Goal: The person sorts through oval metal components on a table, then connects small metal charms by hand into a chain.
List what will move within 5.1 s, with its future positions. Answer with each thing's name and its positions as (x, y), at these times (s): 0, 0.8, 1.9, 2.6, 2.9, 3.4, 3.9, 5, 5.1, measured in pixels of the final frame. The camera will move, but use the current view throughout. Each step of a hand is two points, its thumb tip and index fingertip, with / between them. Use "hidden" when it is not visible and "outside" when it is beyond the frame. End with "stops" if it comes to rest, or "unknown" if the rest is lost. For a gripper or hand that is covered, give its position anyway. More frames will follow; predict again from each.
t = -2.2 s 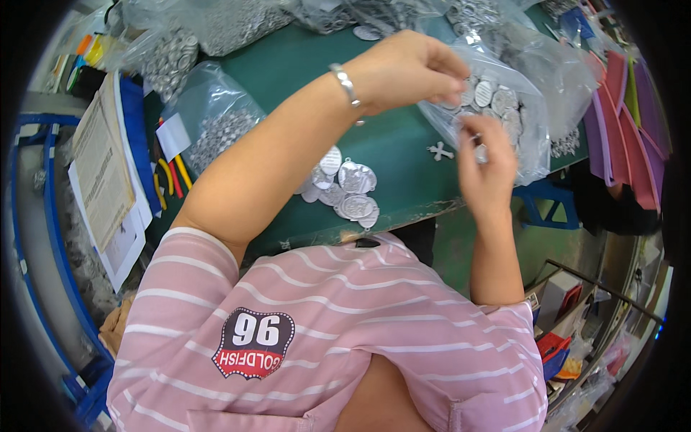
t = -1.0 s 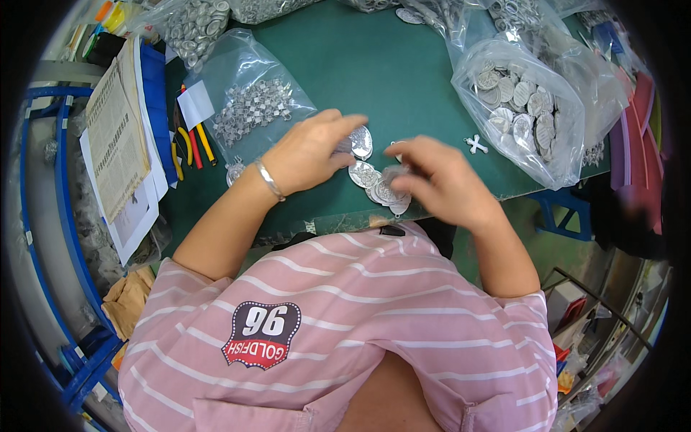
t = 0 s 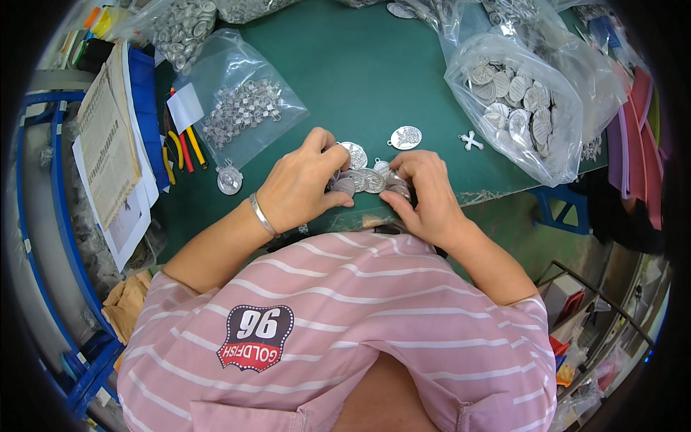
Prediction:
handful of oval silver medals: (343, 184) (300, 161) (372, 186) (356, 148) (358, 148) (354, 153) hidden hidden hidden
handful of oval silver medals: (395, 186) (435, 147) (448, 136) (435, 191) (426, 166) (414, 158) (542, 109) hidden hidden
left hand: (344, 199)/(342, 165) (299, 128)/(312, 136) (371, 191)/(379, 173) (375, 154)/(373, 132) (373, 155)/(371, 130) (372, 155)/(371, 119) (375, 186)/(393, 161) (461, 66)/(430, 31) (458, 67)/(421, 28)
right hand: (389, 194)/(400, 171) (429, 147)/(442, 138) (444, 123)/(442, 105) (433, 197)/(429, 175) (431, 143)/(419, 143) (390, 158)/(391, 144) (535, 101)/(538, 95) (522, 154)/(555, 147) (529, 153)/(570, 148)

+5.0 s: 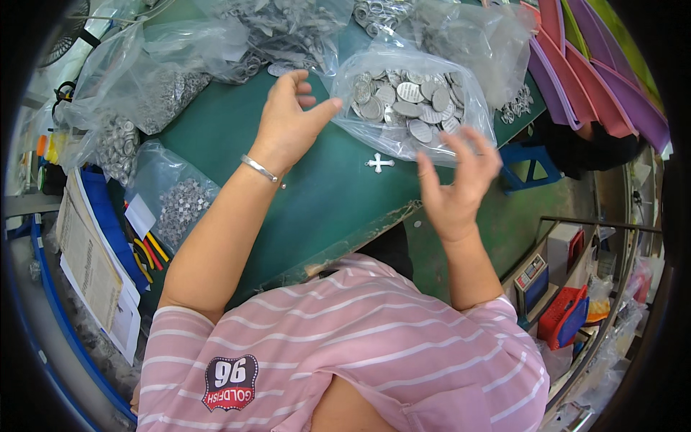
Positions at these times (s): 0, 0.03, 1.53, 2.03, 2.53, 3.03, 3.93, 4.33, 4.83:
clear plastic bag of oval medals: (410, 104) (410, 104) (410, 104) (410, 104) (410, 104) (448, 62) stops
small silver cross pendant: (379, 163) (379, 163) hidden (490, 133) (483, 133) (495, 132) stops
left hand: (341, 99)/(310, 76) (340, 101)/(302, 77) (157, 195)/(155, 189) (174, 198)/(173, 190) (173, 201)/(171, 194) (177, 205)/(175, 199) (199, 207)/(196, 202) (198, 208)/(196, 204) unknown
right hand: (429, 152)/(457, 130) (436, 147)/(473, 123) (408, 182)/(406, 175) (497, 141)/(495, 136) (475, 132)/(486, 122) (488, 96)/(485, 93) (448, 132)/(456, 124) (459, 147)/(459, 140) (457, 148)/(456, 144)

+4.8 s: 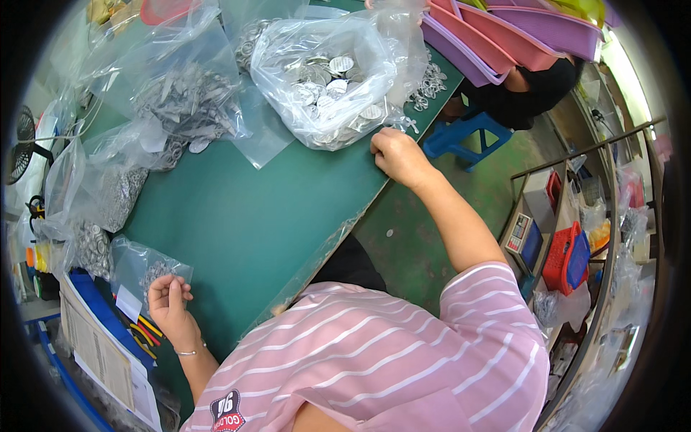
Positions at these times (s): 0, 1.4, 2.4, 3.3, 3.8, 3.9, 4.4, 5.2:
small clear plastic bag: (151, 268) (151, 273) (219, 225) (161, 225) (127, 251) (160, 253) stops
pile of small metal charms: (159, 272) (163, 281) (216, 245) (174, 254) (195, 239) (197, 237) (206, 235) (204, 233)
right hand: (379, 154)/(377, 151) (195, 274)/(196, 260) (273, 243)/(260, 207) (251, 172)/(248, 157) (220, 252)/(195, 242) (229, 257)/(204, 254) (279, 237)/(260, 237) (276, 264)/(271, 255)

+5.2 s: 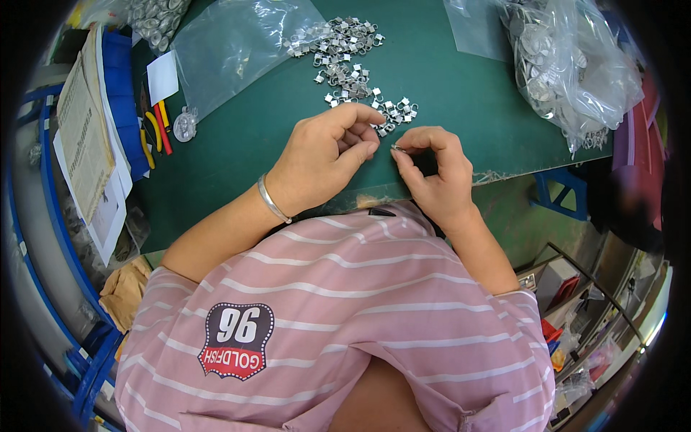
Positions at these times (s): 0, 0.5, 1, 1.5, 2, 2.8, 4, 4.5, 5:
small square metal charm with loop: (394, 148) (389, 144) (384, 139) (386, 135) (389, 131) (367, 137) hidden hidden hidden
left hand: (371, 145)/(378, 125) (358, 152)/(363, 142) (379, 149)/(382, 127) (372, 137)/(375, 127) (379, 138)/(380, 117) unknown
right hand: (398, 152)/(410, 141) (412, 144)/(410, 134) (393, 145)/(395, 136) (387, 139)/(409, 117) (396, 138)/(397, 128) (436, 115)/(436, 110) (407, 148)/(408, 137) (405, 151)/(408, 145) (400, 161)/(416, 136)

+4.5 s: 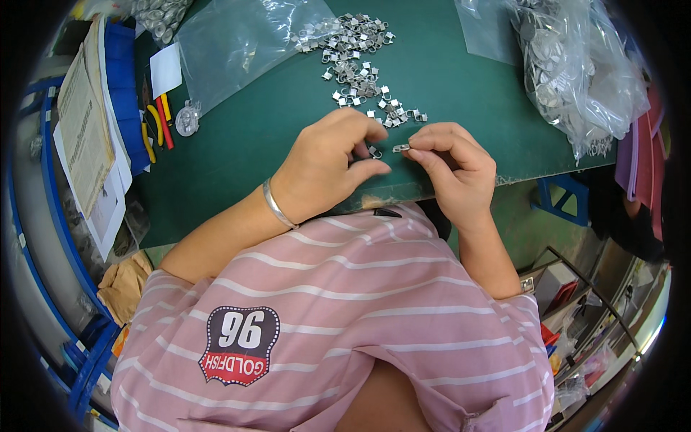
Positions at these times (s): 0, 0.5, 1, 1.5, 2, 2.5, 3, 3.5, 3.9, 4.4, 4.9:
small square metal charm with loop: (402, 148) (397, 153) (393, 162) (394, 166) (365, 163) (365, 163) hidden hidden hidden hidden hidden
small square metal charm with loop: hidden hidden hidden hidden hidden (377, 132) (381, 143) (385, 146) (384, 146) (379, 155) hidden
small square metal charm with loop: hidden hidden hidden hidden hidden (409, 126) (393, 144) (390, 151) (391, 150) (376, 167) hidden
left hand: (376, 158)/(379, 141) (382, 151)/(379, 136) (373, 160)/(372, 141) (370, 165)/(379, 159) (365, 128)/(379, 110) (370, 136)/(372, 124) (373, 140)/(372, 123) (377, 150)/(375, 124) (372, 145)/(374, 135) (365, 154)/(373, 147) (376, 130)/(384, 116)
right hand: (413, 152)/(416, 146) (408, 163)/(425, 138) (408, 168)/(433, 153) (404, 174)/(420, 165) (392, 133)/(393, 123) (413, 132)/(413, 120) (388, 151)/(391, 138) (397, 153)/(396, 140) (392, 159)/(395, 134) (395, 167)/(396, 157) (403, 139)/(406, 127)

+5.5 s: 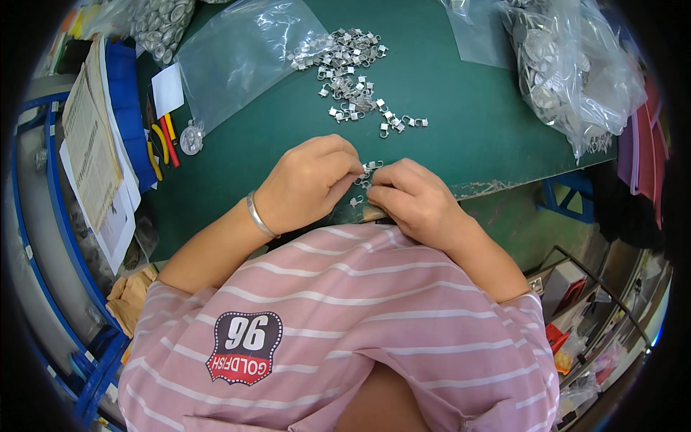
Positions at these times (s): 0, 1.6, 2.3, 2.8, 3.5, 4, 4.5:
small square metal charm with loop: (420, 122) hidden (416, 119) (415, 128) (403, 146) (345, 163) (341, 176)
left hand: (352, 174)/(360, 168) (380, 138)/(391, 125) (400, 133)/(408, 117) (404, 132)/(403, 122) (387, 154)/(388, 142) (336, 169)/(334, 162) (344, 200)/(350, 166)
right hand: (384, 203)/(376, 192) (403, 139)/(407, 128) (424, 127)/(426, 113) (424, 138)/(432, 131) (413, 153)/(422, 134) (391, 176)/(394, 157) (392, 167)/(384, 150)

